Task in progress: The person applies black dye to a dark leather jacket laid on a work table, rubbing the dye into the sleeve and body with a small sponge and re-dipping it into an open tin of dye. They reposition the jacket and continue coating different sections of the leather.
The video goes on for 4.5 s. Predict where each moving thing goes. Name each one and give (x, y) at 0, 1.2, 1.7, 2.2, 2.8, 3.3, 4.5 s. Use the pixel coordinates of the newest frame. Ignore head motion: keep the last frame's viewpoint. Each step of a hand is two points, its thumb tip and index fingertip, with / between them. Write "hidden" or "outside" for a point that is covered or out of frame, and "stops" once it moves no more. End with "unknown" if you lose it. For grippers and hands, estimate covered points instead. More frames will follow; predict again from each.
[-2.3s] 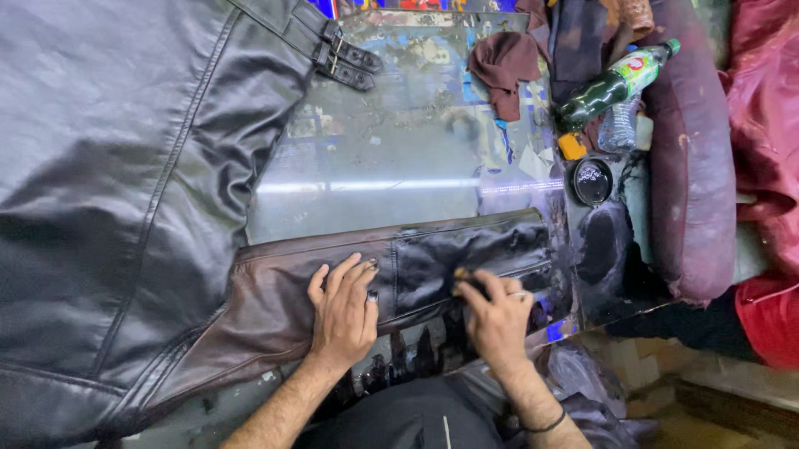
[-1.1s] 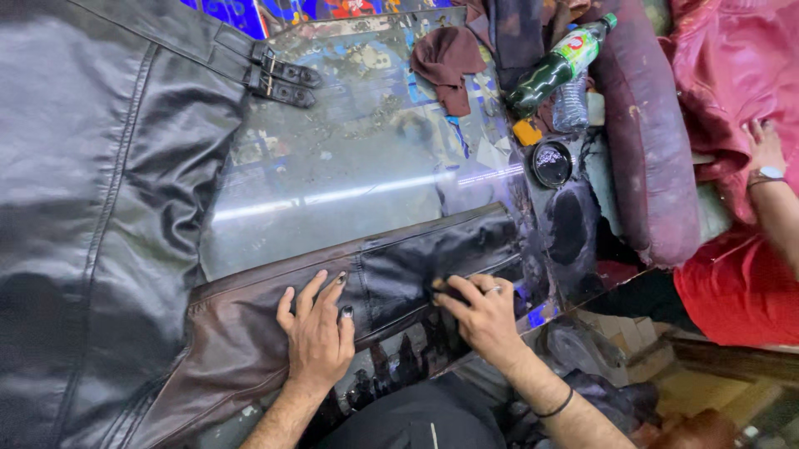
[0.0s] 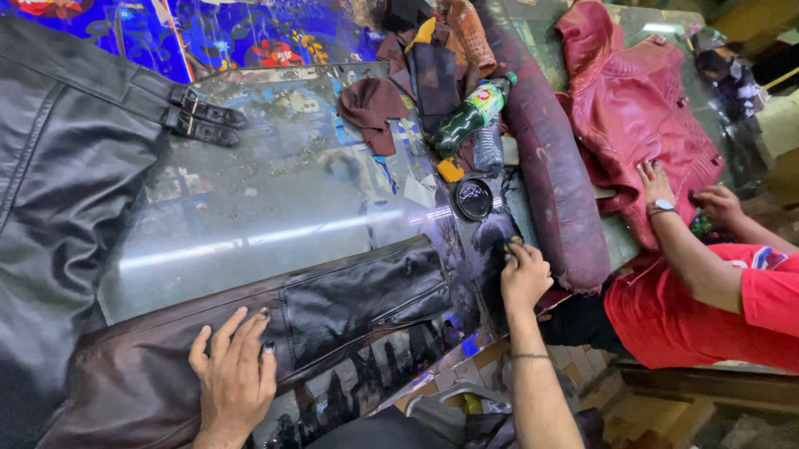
small dye-stained sponge: (513, 247) (365, 302) (361, 251) (289, 270) (275, 292) (396, 252) (488, 207)
left hand: (269, 352)/(263, 324) (272, 340)/(257, 304) (274, 340)/(259, 302) (264, 339)/(239, 298) (257, 344)/(230, 299) (248, 343)/(220, 306) (252, 350)/(236, 310)
right hand: (508, 252)/(507, 240) (395, 300)/(376, 295) (377, 281)/(356, 272) (315, 291)/(293, 290) (287, 311)/(276, 298) (394, 269)/(390, 256) (485, 219)/(484, 207)

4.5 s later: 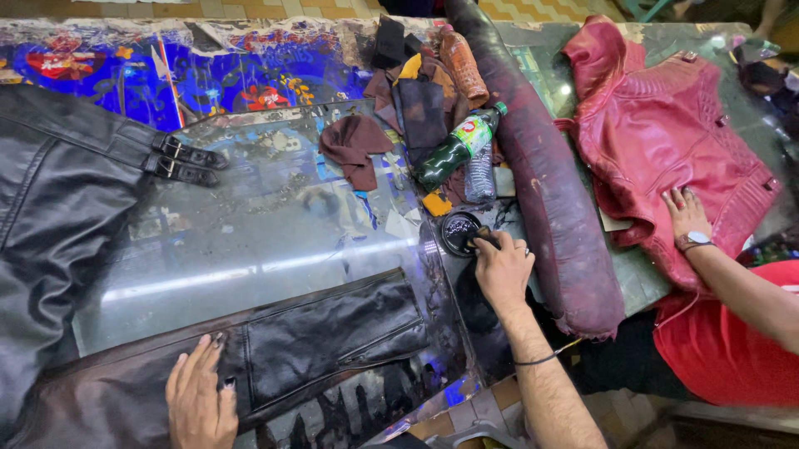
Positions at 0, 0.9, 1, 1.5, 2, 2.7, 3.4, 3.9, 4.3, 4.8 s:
black leather jacket: (37, 237) (37, 237) (37, 237) (37, 237) outside outside outside stops
small dye-stained sponge: (484, 237) (491, 291) (488, 296) (339, 354) (253, 321) (267, 330) (327, 391) (228, 368) (253, 324) (278, 315)
left hand: (233, 379)/(219, 338) (251, 354)/(234, 312) (255, 360)/(238, 314) outside/(195, 429) outside outside outside/(183, 425) outside/(167, 388) outside/(164, 389) outside/(168, 386)
right hand: (482, 249)/(480, 237) (484, 307)/(484, 293) (487, 309)/(485, 295) (357, 355)/(351, 332) (270, 327)/(267, 300) (283, 331)/(286, 307) (342, 394)/(342, 363) (239, 380)/(231, 373) (246, 348)/(237, 337) (261, 337)/(255, 324)

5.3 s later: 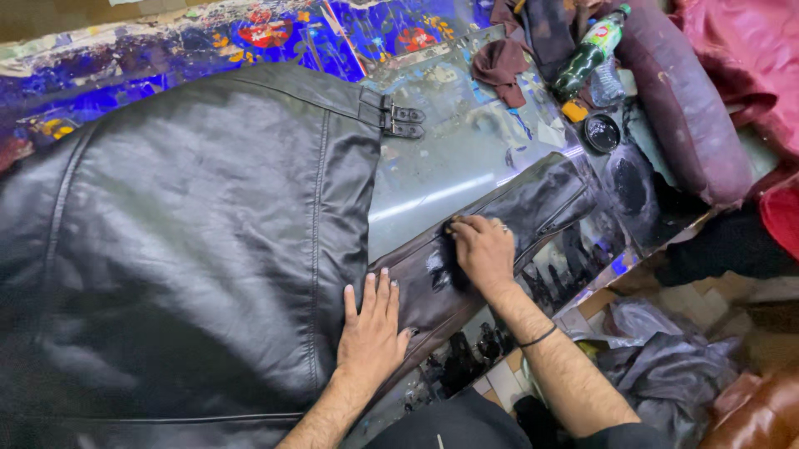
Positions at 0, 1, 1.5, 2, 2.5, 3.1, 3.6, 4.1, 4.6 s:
small dye-stained sponge: (453, 227) (399, 261) (373, 272) (370, 265) (360, 274) (403, 257) (421, 247) (439, 266) (381, 289)
left hand: (409, 332)/(392, 282) (371, 322)/(347, 293) (373, 332)/(346, 299) (368, 337)/(344, 302) (366, 340)/(344, 304) (368, 340)/(346, 306) (368, 339)/(349, 307) (364, 337)/(348, 306) (364, 354)/(344, 315)
right hand: (455, 237)/(452, 227) (396, 277)/(394, 268) (381, 291)/(369, 283) (378, 286)/(364, 276) (375, 286)/(360, 279) (413, 282)/(404, 270) (430, 258)/(425, 249) (455, 274)/(446, 264) (399, 305)/(387, 297)

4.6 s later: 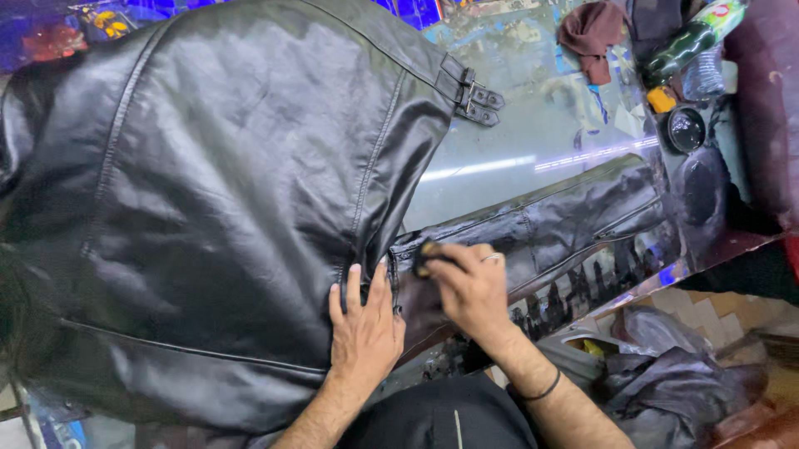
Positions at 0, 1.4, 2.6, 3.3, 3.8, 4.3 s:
small dye-stained sponge: (426, 256) (402, 257) (396, 281) (398, 265) (390, 324) (392, 293)
left hand: (397, 317)/(383, 275) (389, 308)/(379, 272) (372, 307)/(358, 261) (368, 306)/(360, 261) (365, 305)/(365, 265) (363, 305)/(355, 256)
right hand: (441, 275)/(431, 266) (413, 274)/(403, 264) (401, 297)/(398, 288) (410, 283)/(403, 275) (402, 329)/(397, 319) (397, 313)/(393, 306)

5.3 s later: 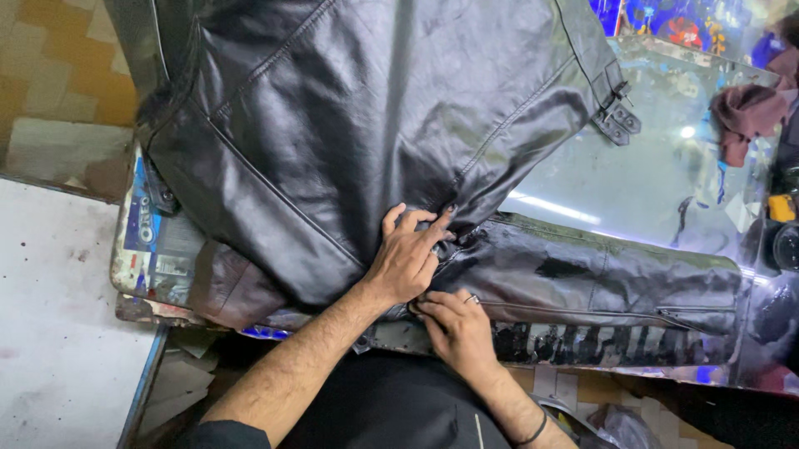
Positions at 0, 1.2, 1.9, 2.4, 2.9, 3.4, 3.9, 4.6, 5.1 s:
small dye-stained sponge: (418, 303) (417, 302) (449, 293) (441, 295) (462, 261) (516, 220) (619, 276) outside (786, 318)
left hand: (432, 252)/(449, 206) (430, 253)/(450, 210) (429, 252)/(450, 211) (429, 254)/(452, 215) (441, 276)/(460, 242) (431, 263)/(438, 218) (411, 269)/(415, 231) unknown
right hand: (427, 309)/(427, 298) (415, 320)/(412, 303) (442, 316)/(438, 296) (448, 317)/(443, 296) (473, 291)/(462, 270) (499, 248)/(494, 235) (600, 299)/(599, 283) outside (776, 318)/(787, 309)

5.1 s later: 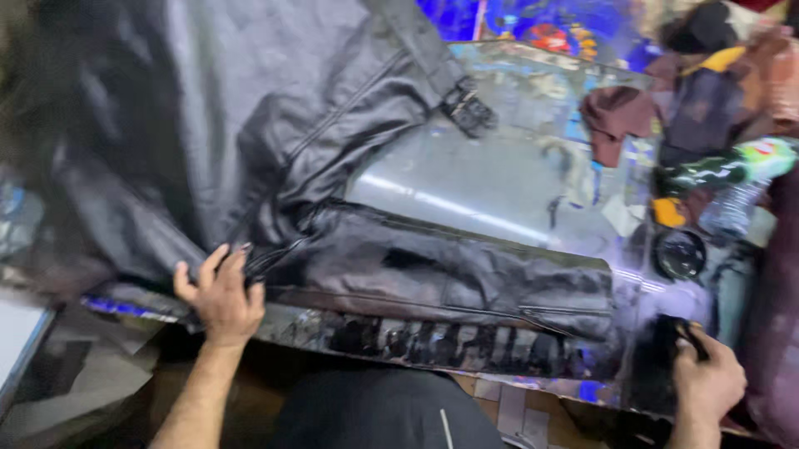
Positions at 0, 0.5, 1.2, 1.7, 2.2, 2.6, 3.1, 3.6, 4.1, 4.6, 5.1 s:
small dye-stained sponge: (687, 337) (678, 309) (288, 274) (276, 276) (306, 273) (378, 283) (275, 273) (275, 275) (393, 282) (351, 286) (317, 284)
left hand: (257, 280)/(241, 253) (280, 285)/(247, 254) (305, 292)/(242, 246) (307, 291)/(230, 250) (311, 291)/(240, 244) (310, 294)/(234, 249) (306, 294)/(245, 242) (306, 293)/(240, 240) (326, 303)/(306, 273) (367, 333)/(361, 306) (367, 331)/(361, 309)
right hand: (677, 336)/(688, 327) (680, 308)/(686, 296) (306, 281)/(292, 279) (299, 276)/(287, 280) (320, 270)/(310, 273) (390, 277)/(380, 280) (290, 279)/(275, 279) (292, 277)/(276, 281) (407, 275)/(396, 280) (375, 286)/(360, 289) (339, 288)/(321, 285)

